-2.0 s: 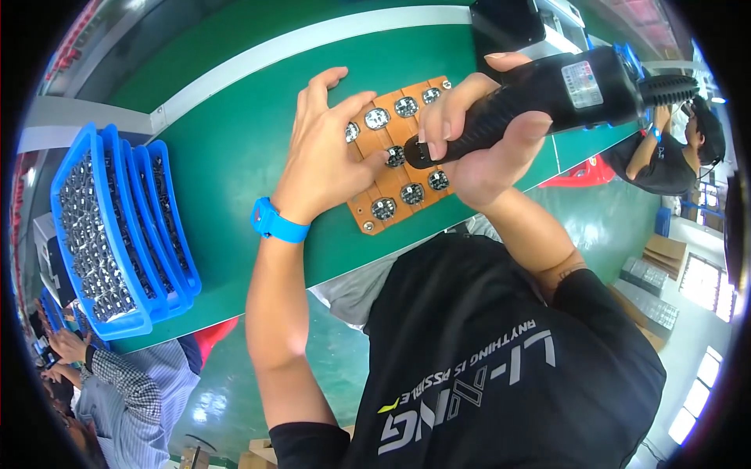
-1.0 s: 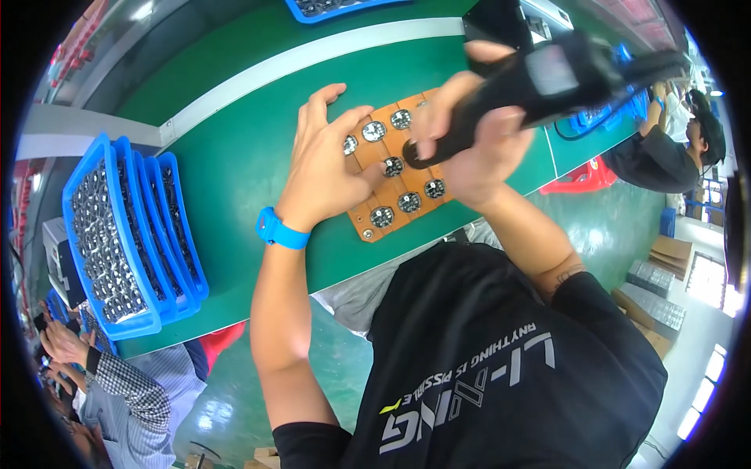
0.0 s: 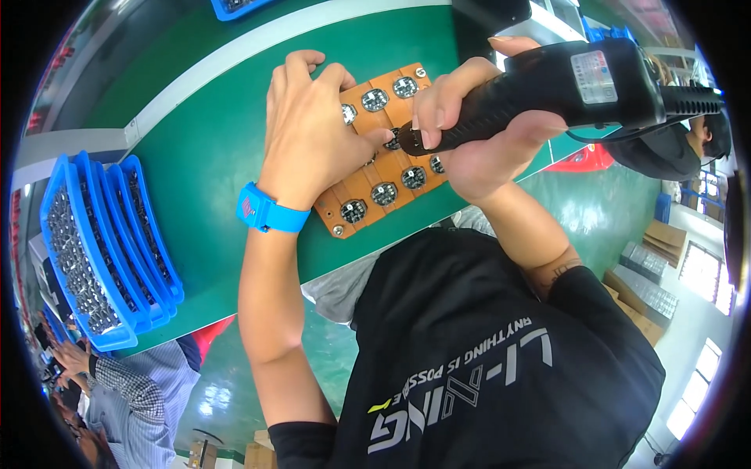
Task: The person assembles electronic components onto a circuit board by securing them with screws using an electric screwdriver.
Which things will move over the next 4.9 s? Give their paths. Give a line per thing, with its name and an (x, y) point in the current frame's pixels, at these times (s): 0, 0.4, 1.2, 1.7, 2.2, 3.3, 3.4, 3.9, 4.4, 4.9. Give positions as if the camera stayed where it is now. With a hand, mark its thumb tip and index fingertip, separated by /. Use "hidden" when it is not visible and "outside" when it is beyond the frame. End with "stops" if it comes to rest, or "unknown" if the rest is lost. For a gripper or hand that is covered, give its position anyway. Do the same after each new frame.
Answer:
black electric screwdriver: (537, 94) (515, 91) (655, 111) (648, 79) (589, 77) (351, 45) (364, 50) (675, 95) (647, 63) (510, 72)
left hand: (374, 133)/(347, 90) (373, 131)/(346, 89) (326, 130)/(304, 93) (310, 153)/(306, 110) (310, 166)/(311, 110) (320, 164)/(309, 106) (322, 165)/(310, 105) (312, 175)/(310, 112) unknown
right hand: (572, 140)/(483, 25) (529, 133)/(456, 35) (695, 166)/(664, 65) (675, 106)/(637, 45) (640, 120)/(552, 13) (281, 118)/(290, 59) (291, 123)/(297, 50) (691, 137)/(670, 65) (655, 68)/(622, 32) (563, 167)/(408, 15)

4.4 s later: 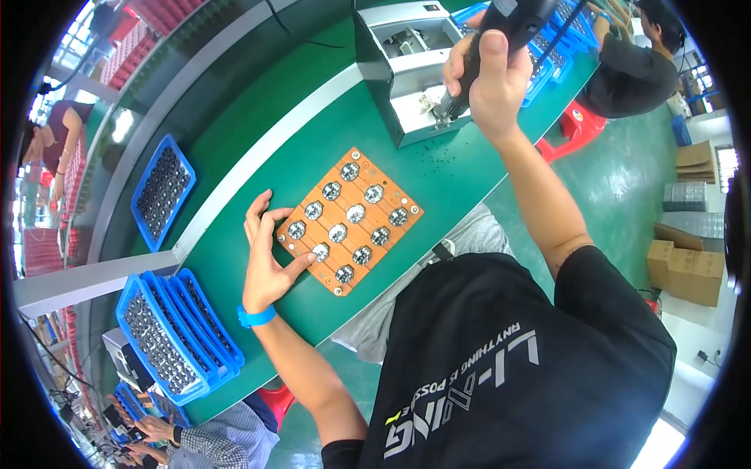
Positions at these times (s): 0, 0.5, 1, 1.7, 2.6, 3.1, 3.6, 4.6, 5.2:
black electric screwdriver: (499, 33) (316, 188) (290, 215) (278, 210) (510, 40) (415, 87) (371, 99) (526, 48) (495, 48)
right hand: (499, 35)/(468, 21) (327, 236)/(283, 165) (285, 262)/(270, 205) (268, 271)/(249, 217) (522, 49)/(476, 23) (450, 105)/(383, 58) (375, 117)/(350, 77) (583, 64)/(505, 12) (528, 44)/(471, 27)

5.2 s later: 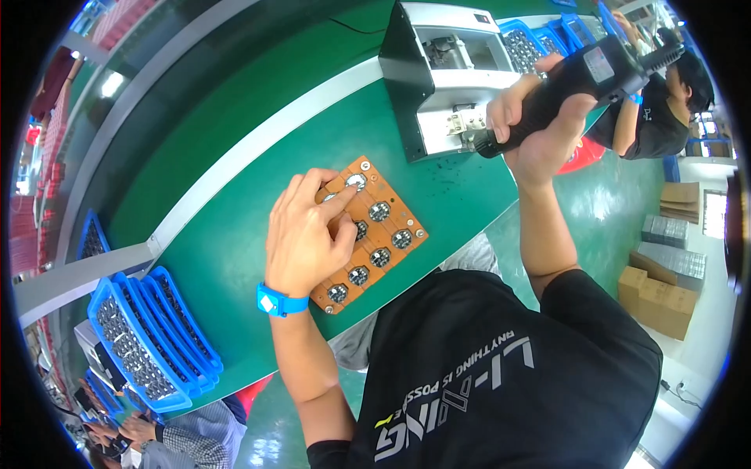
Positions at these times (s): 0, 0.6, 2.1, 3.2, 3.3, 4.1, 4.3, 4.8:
black electric screwdriver: (561, 94) (455, 114) (595, 96) (407, 118) (404, 119) (380, 95) (533, 103) (575, 89)
left hand: (341, 218)/(350, 191) (340, 215)/(349, 189) (337, 216)/(345, 192) (332, 216)/(342, 191) (332, 215)/(343, 189) (334, 220)/(344, 197) (324, 224)/(331, 188) (310, 233)/(322, 206)
right hand: (601, 108)/(536, 59) (488, 145)/(414, 72) (629, 136)/(572, 48) (401, 160)/(366, 89) (399, 160)/(364, 89) (344, 143)/(335, 95) (591, 158)/(486, 29) (608, 113)/(549, 49)

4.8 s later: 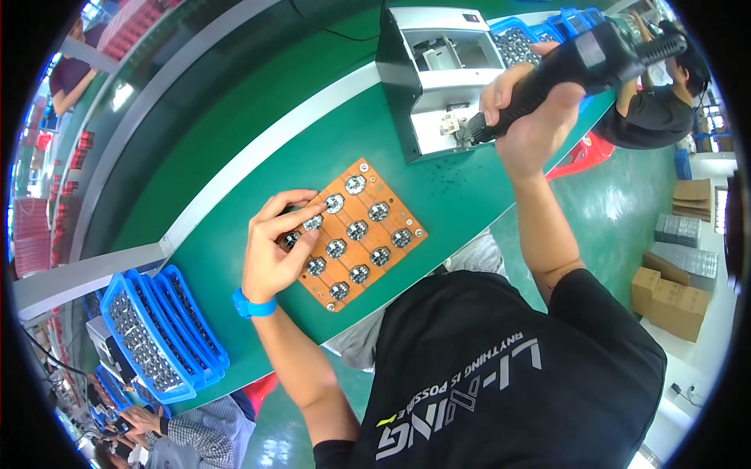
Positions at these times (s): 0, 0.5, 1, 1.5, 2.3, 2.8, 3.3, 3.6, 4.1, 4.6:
black electric screwdriver: (556, 79) (454, 133) (361, 153) (321, 113) (560, 82) (521, 92) (350, 144) (324, 149) (326, 128) (580, 87)
right hand: (589, 98)/(530, 41) (498, 182)/(406, 77) (362, 201)/(330, 115) (292, 159)/(290, 124) (589, 108)/(531, 45) (569, 116)/(477, 53) (351, 187)/(316, 121) (316, 198)/(300, 138) (316, 164)/(296, 110) (619, 110)/(556, 41)

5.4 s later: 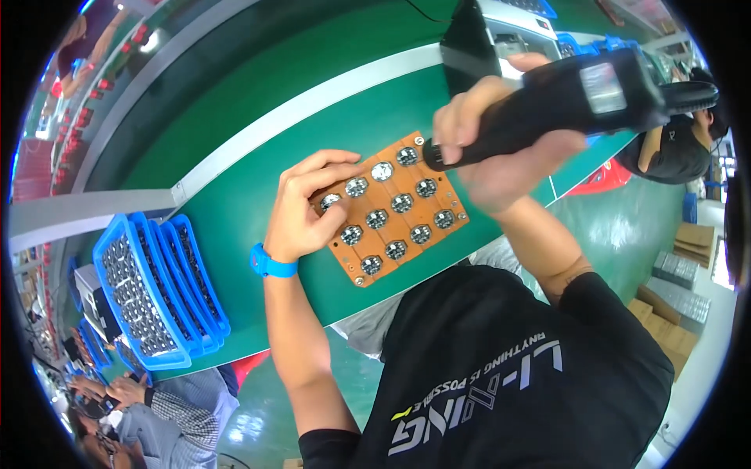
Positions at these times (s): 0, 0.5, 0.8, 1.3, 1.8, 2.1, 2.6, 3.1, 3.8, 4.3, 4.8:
black electric screwdriver: (547, 110) (431, 108) (410, 124) (373, 90) (556, 85) (631, 104) (633, 116) (614, 101) (409, 113) (364, 115) (505, 86)
left hand: (338, 203)/(359, 169) (328, 213)/(346, 192) (338, 218)/(353, 196) (341, 218)/(350, 198) (338, 201)/(344, 187) (344, 190)/(341, 179) (344, 187)/(346, 178) (343, 187)/(343, 181) (343, 186)/(347, 179) (343, 184)/(349, 178) (337, 181)/(337, 167)
right hand: (598, 151)/(498, 46) (456, 153)/(385, 69) (410, 174)/(372, 86) (354, 137)/(341, 94) (600, 149)/(502, 26) (660, 132)/(614, 63) (653, 141)/(602, 61) (640, 118)/(591, 71) (421, 150)/(363, 85) (341, 175)/(327, 121) (544, 141)/(453, 31)

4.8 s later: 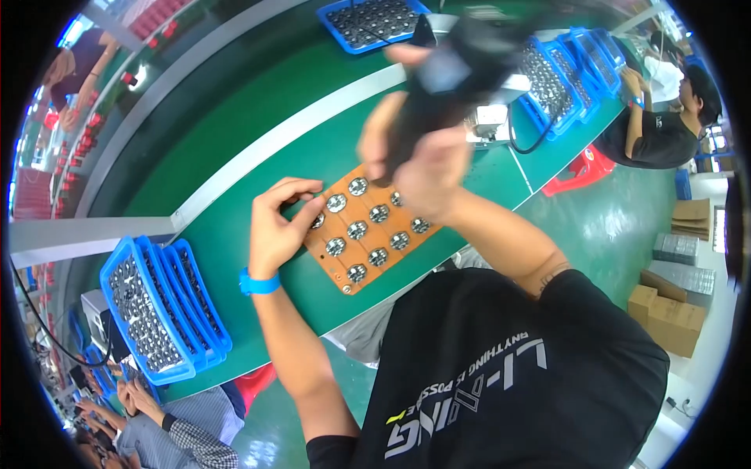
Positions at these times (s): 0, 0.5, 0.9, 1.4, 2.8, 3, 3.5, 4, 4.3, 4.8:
black electric screwdriver: (437, 94) (567, 81) (546, 85) (566, 86) (300, 143) (295, 142) (584, 97) (565, 84) (492, 112) (316, 150)
left hand: (320, 199)/(319, 187) (296, 207)/(299, 199) (304, 212)/(306, 201) (305, 215)/(306, 205) (309, 214)/(305, 207) (308, 217)/(305, 208) (307, 223)/(305, 208) (307, 225)/(304, 208) (306, 221)/(307, 205) (308, 225)/(310, 205)
right hand: (466, 133)/(394, 54) (590, 96)/(548, 54) (575, 106)/(519, 55) (585, 91)/(548, 62) (279, 186)/(282, 143) (266, 191)/(270, 145) (601, 124)/(553, 55) (579, 91)/(539, 62) (527, 140)/(448, 74) (306, 187)/(291, 140)

